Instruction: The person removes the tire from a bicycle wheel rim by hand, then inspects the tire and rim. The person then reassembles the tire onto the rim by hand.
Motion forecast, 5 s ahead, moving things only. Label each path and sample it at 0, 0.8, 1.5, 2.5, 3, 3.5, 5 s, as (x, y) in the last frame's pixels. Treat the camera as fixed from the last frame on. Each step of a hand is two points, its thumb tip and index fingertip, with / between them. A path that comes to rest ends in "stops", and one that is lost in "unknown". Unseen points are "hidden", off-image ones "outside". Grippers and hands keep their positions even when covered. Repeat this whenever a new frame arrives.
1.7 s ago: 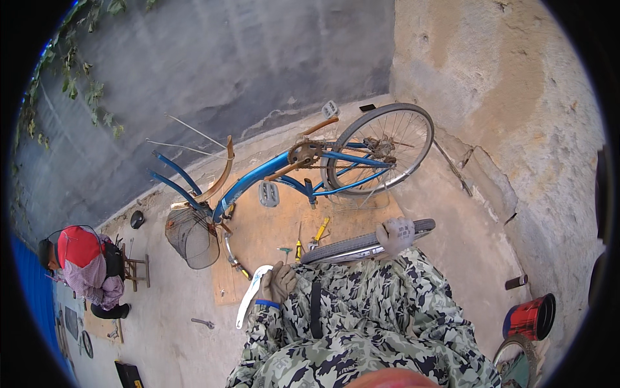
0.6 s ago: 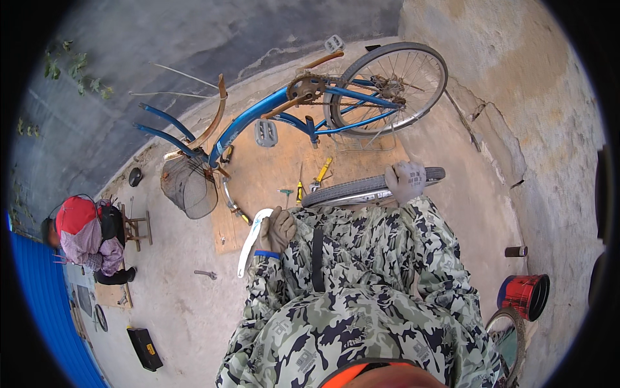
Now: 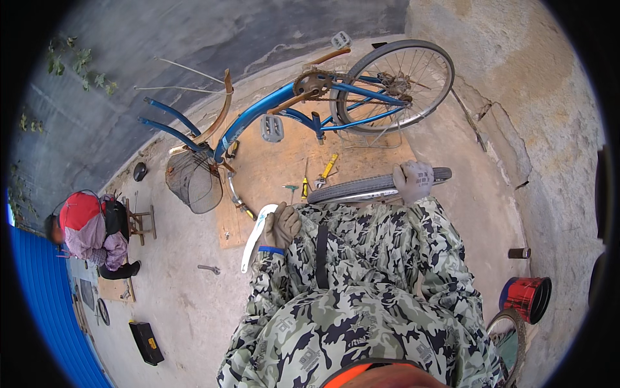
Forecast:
detached bicycle wheel with gray tire: (378, 186) (391, 185) (384, 186) (383, 185) (382, 185) (377, 186) (370, 189)

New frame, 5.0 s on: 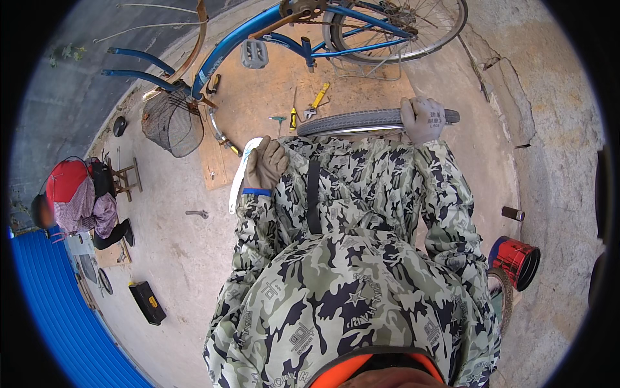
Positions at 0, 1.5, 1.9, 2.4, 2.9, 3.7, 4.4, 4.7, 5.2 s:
detached bicycle wheel with gray tire: (378, 121) (383, 119) (391, 118) (393, 122) (391, 127) (384, 126) (371, 124) (380, 131) (381, 125)
left hand: (248, 150)/(267, 136) (251, 146)/(270, 132) (255, 148)/(273, 133) (260, 137)/(284, 133) (308, 115)/(328, 126) (304, 116)/(318, 133) (295, 118)/(311, 136) (304, 117)/(315, 133) (300, 113)/(309, 122)
right hand: (403, 101)/(409, 108) (408, 100)/(414, 106) (413, 102)/(419, 106) (416, 104)/(421, 110) (417, 109)/(421, 113) (414, 108)/(418, 113) (415, 101)/(422, 97) (458, 116)/(461, 126) (459, 118)/(455, 115)

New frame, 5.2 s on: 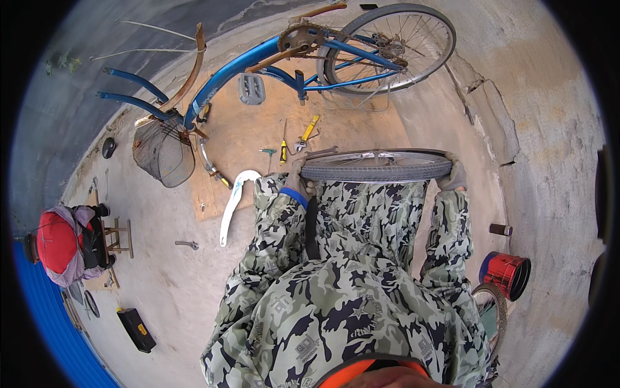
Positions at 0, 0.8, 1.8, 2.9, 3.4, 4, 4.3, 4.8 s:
detached bicycle wheel with gray tire: (377, 165) (440, 116) (425, 97) (452, 132) (462, 147) (467, 169) (463, 166) (469, 171)
left hand: (301, 156)/(310, 165) (329, 170)/(328, 132) (296, 127)/(287, 116) (303, 143)/(304, 133) (295, 170)/(281, 141) (300, 149)/(279, 127) (319, 145)/(301, 125) (328, 152)/(299, 141)
right hand: (447, 152)/(443, 150) (520, 214)/(525, 190) (510, 164)/(493, 156) (546, 137)/(539, 139) (551, 115)/(545, 109) (543, 151)/(544, 125) (513, 183)/(523, 162) (516, 189)/(523, 176)

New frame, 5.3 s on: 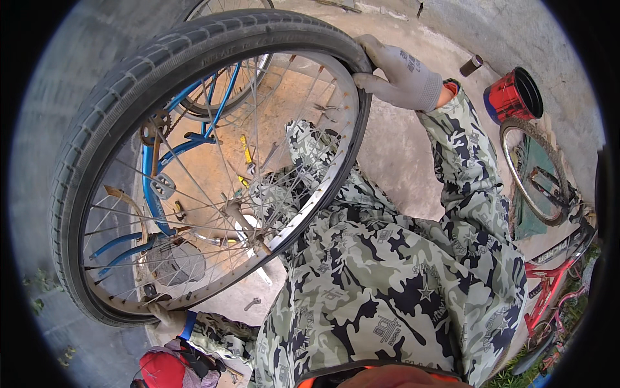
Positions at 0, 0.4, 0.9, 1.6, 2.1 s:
detached bicycle wheel with gray tire: (219, 186) (225, 182) (215, 176) (140, 271) (151, 303)
left hand: (145, 301)/(138, 301) (143, 294)/(137, 292) (140, 286)/(136, 283) (122, 318)/(117, 311) (130, 343)/(123, 313)
right hand: (355, 78)/(344, 44) (363, 82)/(342, 46) (375, 62)/(357, 42) (245, 127)/(242, 103) (161, 174)/(175, 129)

